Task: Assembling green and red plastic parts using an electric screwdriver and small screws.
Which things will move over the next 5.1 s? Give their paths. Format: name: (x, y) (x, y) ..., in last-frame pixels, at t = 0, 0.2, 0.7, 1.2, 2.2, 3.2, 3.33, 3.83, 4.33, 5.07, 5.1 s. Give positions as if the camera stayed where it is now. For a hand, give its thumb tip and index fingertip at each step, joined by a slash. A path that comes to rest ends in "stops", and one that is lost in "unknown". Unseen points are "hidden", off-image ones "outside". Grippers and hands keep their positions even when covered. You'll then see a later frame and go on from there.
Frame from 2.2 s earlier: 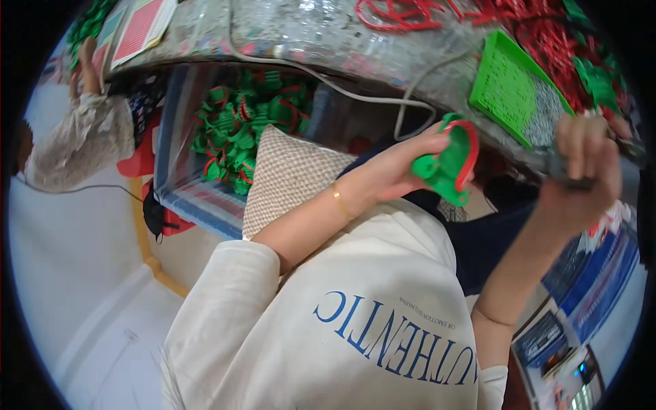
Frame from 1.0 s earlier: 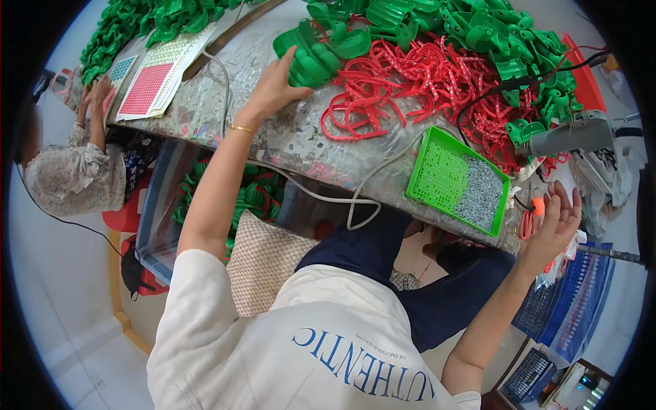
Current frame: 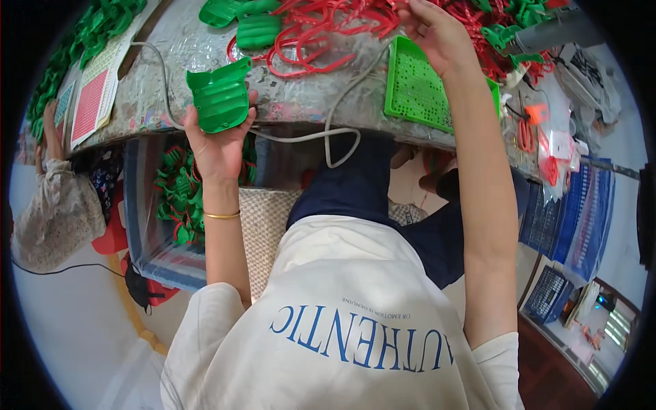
green plastic jaw shell: (219, 97) (240, 100) (243, 123) (263, 133) (441, 181) (455, 160) (447, 147) (434, 131) (440, 140) (444, 136) (444, 136)
red U-shaped teeth strip: hidden hidden (449, 36) (477, 89) (462, 158) (457, 129) (454, 117) (464, 123) (438, 143) (447, 134) (446, 134)
left hand: (188, 104)/(222, 81) (199, 107)/(242, 84) (202, 132)/(244, 107) (255, 150)/(270, 123) (444, 149)/(448, 143) (462, 162)/(451, 123) (435, 138)/(440, 123) (407, 108)/(441, 113) (425, 121)/(432, 113) (449, 144)/(425, 98) (450, 145)/(426, 98)
right hand: (409, 2)/outside (434, 5)/(427, 2) (472, 19)/(463, 10) (506, 110)/(501, 86) (489, 140)/(489, 137) (483, 125)/(483, 128) (479, 125)/(483, 121) (481, 124)/(484, 111) (465, 128)/(464, 121) (457, 129)/(454, 128) (457, 129)/(453, 128)

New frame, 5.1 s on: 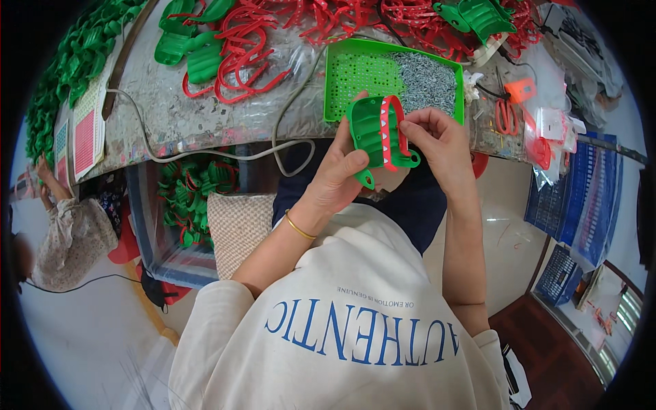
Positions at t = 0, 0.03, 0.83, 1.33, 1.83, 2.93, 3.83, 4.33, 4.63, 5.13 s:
gray electric screwdriver: (470, 2) (470, 2) (470, 2) (470, 2) (520, 18) (449, 67) (457, 92) (462, 112) (470, 97) (460, 70)
green plastic jaw shell: (377, 138) (377, 139) (382, 142) (365, 165) (365, 166) (366, 166) (366, 166) (369, 169) (363, 165) (362, 168)
red U-shaped teeth strip: (393, 131) (392, 131) (386, 127) (364, 150) (365, 151) (366, 153) (368, 153) (370, 155) (364, 152) (363, 155)
left hand: (367, 154)/(363, 97) (368, 154)/(364, 98) (385, 155)/(371, 100) (340, 167)/(371, 122) (338, 162)/(378, 134) (342, 161)/(388, 152) (342, 159)/(381, 145) (344, 165)/(380, 149) (338, 161)/(383, 149) (340, 165)/(371, 134)
right hand: (403, 124)/(401, 123) (403, 124)/(401, 123) (404, 129)/(406, 126) (482, 52)/(497, 47) (498, 29)/outside (399, 56)/(406, 51) unknown

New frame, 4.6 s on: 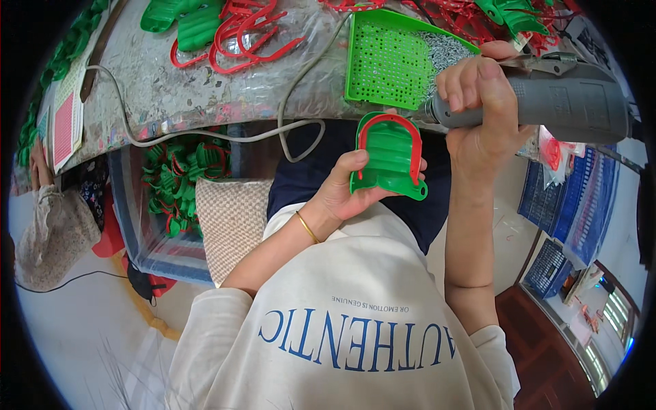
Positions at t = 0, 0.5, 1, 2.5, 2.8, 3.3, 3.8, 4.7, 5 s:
gray electric screwdriver: (533, 100) (507, 64) (488, 57) (515, 120) (527, 132) (483, 55) (475, 59) (521, 159) (515, 158)
green plastic jaw shell: (388, 155) (386, 157) (385, 155) (389, 163) (379, 158) stops
red U-shaped teeth strip: (391, 139) (387, 142) (386, 140) (390, 148) (380, 144) stops
left hand: (364, 148)/(408, 137) (364, 152)/(393, 119) (362, 148)/(405, 140) (369, 162)/(396, 125) (363, 160)/(385, 125) (354, 149)/(396, 142) stops
right hand: (489, 69)/(484, 44) (454, 38)/(458, 29) (439, 37)/(443, 31) (457, 81)/(462, 62) (466, 91)/(475, 71) (426, 37)/(430, 28) (419, 40)/(424, 32) (467, 125)/(468, 103) (459, 128)/(460, 107)

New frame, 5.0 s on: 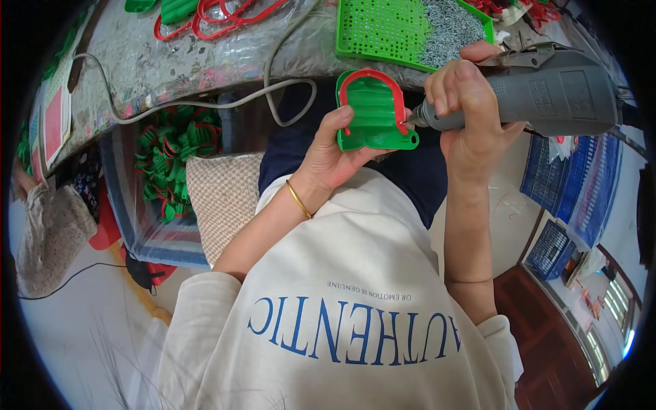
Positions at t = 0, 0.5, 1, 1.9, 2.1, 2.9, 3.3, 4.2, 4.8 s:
gray electric screwdriver: (528, 98) (516, 105) (496, 0) (484, 7) (491, 29) (434, 62) (411, 64) hidden hidden
green plastic jaw shell: (373, 112) (369, 109) (366, 112) (366, 110) (366, 108) (359, 116) (356, 117) (171, 179) hidden
red U-shaped teeth strip: (372, 95) (368, 91) (364, 96) (364, 93) (364, 92) (352, 95) (348, 96) (169, 175) hidden
left hand: (349, 103)/(389, 98) (333, 96)/(386, 89) (337, 103)/(383, 92) (333, 98)/(386, 95) (330, 92)/(382, 90) (332, 96)/(375, 89) (331, 95)/(373, 89) (150, 191)/(168, 162) (456, 68)/(449, 37)
right hand: (462, 65)/(461, 46) (462, 71)/(461, 54) outside outside (453, 5)/outside (383, 53)/(372, 25) (369, 61)/(363, 35) unknown

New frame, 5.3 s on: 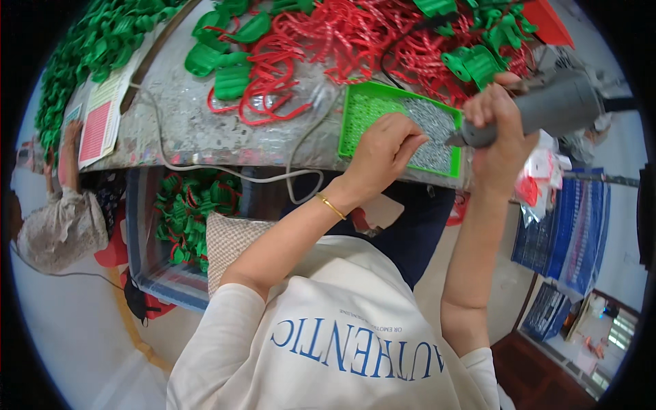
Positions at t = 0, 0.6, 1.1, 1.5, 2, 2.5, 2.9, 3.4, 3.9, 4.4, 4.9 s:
gray electric screwdriver: (535, 111) (531, 91) (486, 37) (486, 37) (486, 37) (486, 37) (486, 37) (486, 37) (486, 37) hidden hidden
green plastic jaw shell: (232, 81) (238, 73) (202, 54) (310, 131) (317, 155) (295, 171) (315, 167) (359, 172) (373, 206) (372, 213) (376, 208)
red U-shaped teeth strip: hidden hidden hidden hidden hidden (362, 79) (350, 59) (365, 158) (355, 211) (370, 212) (385, 201)
left hand: (422, 145)/(419, 137) (235, 59)/(229, 40) (203, 80)/(194, 69) (294, 171)/(297, 161) (240, 163)/(250, 129) (252, 160)/(299, 148) (270, 159)/(316, 150) (330, 172)/(359, 153) (334, 191)/(377, 188) (343, 213)/(375, 198) (354, 214)/(376, 184)
right hand: (493, 88)/(496, 73) (510, 84)/(514, 74) (512, 93)/(519, 79) (348, 109)/(332, 109) (328, 132)/(325, 117) (373, 84)/(371, 72) (377, 62)/(374, 45) (366, 180)/(371, 158) (374, 202)/(375, 184) (393, 197)/(396, 188) (399, 195)/(398, 192)

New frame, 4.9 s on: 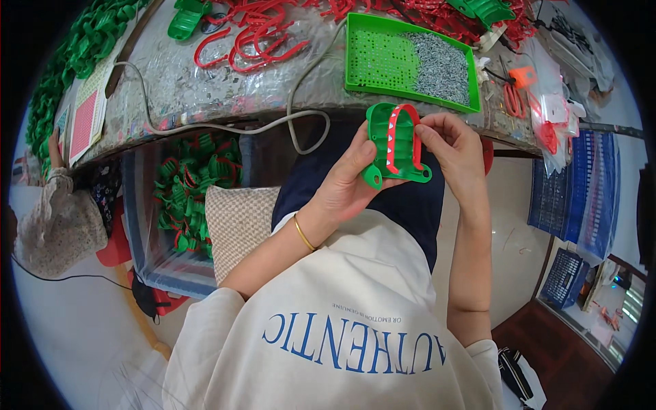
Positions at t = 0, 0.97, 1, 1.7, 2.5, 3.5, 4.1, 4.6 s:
gray electric screwdriver: hidden hidden hidden hidden outside (457, 41) (461, 42) (479, 60)
green plastic jaw shell: (395, 145) (394, 144) (391, 145) (376, 143) (375, 139) stops
red U-shaped teeth strip: (404, 136) (394, 131) (392, 130) (377, 129) (376, 125) stops
left hand: (373, 140)/(392, 115) (378, 132)/(401, 119) (368, 127)/(405, 122) (343, 125)/(384, 108) (343, 120)/(392, 119) stops
right hand: (420, 127)/(417, 125) (420, 132)/(421, 123) (420, 132)/(421, 121) (447, 93)/(454, 75) outside (412, 24)/(416, 20) (414, 25)/(417, 21) (417, 34)/(419, 26)

